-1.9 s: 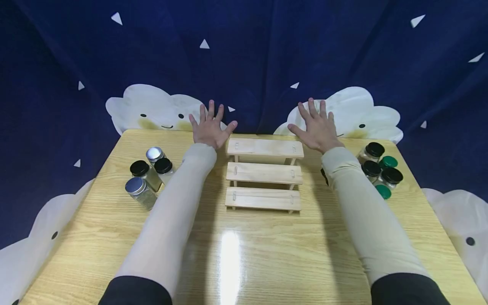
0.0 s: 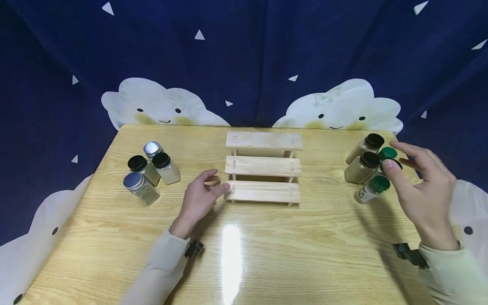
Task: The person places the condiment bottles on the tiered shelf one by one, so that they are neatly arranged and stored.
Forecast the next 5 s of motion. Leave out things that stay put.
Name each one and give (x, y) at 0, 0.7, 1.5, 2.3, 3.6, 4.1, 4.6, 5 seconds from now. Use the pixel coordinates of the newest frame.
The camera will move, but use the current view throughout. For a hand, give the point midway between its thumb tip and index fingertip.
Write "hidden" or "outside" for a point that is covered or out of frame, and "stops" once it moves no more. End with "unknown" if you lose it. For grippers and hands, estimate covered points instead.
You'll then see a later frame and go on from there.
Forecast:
green-capped spice bottle: (372, 190) (372, 190) (371, 190) (367, 186) (321, 149) (305, 137) (285, 128) (270, 125)
left hand: (225, 177) (231, 189) stops
right hand: (389, 151) (384, 176) (379, 183) (374, 179) (327, 140) (309, 127) (288, 118) (273, 114)

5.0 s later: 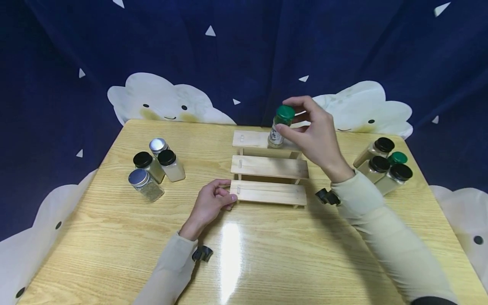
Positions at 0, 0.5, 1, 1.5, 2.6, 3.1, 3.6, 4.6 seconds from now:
green-capped spice bottle: (281, 126) (262, 124) (251, 123) (246, 123) stops
right hand: (283, 115) (262, 114) (251, 113) (245, 112) (242, 114) (245, 113) (271, 113) (355, 127)

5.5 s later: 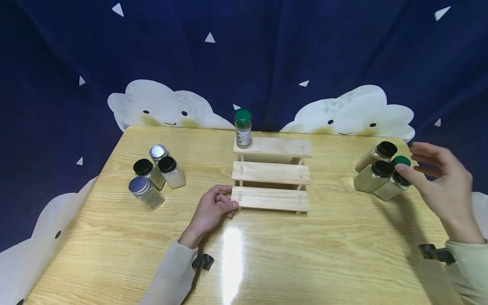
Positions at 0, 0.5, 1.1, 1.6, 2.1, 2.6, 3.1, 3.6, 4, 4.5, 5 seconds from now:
black-capped square jar of pale powder: (393, 186) (393, 186) (393, 186) (395, 186) (395, 186) (398, 189) (400, 189) (396, 188) (385, 176) (374, 162) (353, 146)
right hand: (407, 154) (414, 165) (410, 175) (404, 178) (404, 181) (408, 183) (412, 181) (410, 179) (403, 168) (391, 155) (369, 137)

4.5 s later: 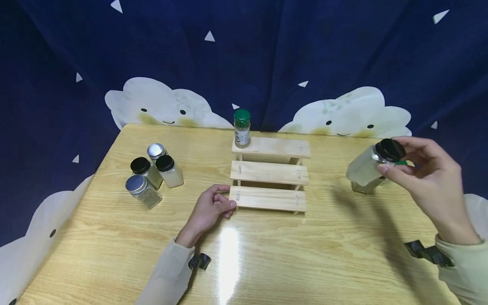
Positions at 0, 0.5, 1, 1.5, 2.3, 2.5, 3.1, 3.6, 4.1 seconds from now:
black-capped square jar of pale powder: (374, 162) (354, 146) (332, 139) (309, 134) (284, 129) (280, 129) (271, 130) stops
right hand: (389, 156) (367, 138) (342, 129) (318, 124) (290, 118) (286, 118) (276, 119) (273, 121) (271, 122)

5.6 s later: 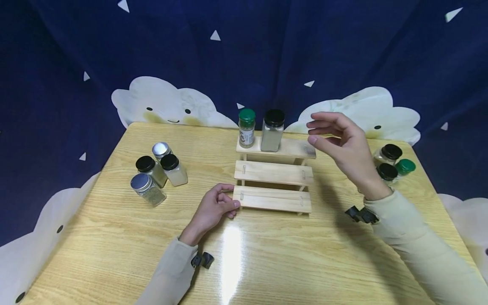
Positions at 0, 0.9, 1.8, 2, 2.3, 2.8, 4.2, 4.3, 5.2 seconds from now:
right hand: (312, 126) (375, 135) (401, 149) (400, 154) (394, 162) (390, 169) (387, 171) stops

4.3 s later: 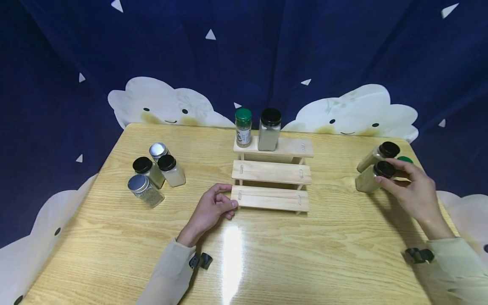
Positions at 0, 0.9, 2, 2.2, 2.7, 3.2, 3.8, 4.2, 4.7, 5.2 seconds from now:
black-capped square jar of tan powder: (374, 177) (372, 174) (356, 159) (351, 154) (335, 143) (320, 134) (303, 131) (298, 131) stops
right hand: (385, 169) (383, 167) (368, 150) (361, 145) (344, 132) (326, 123) (308, 118) (303, 118) stops

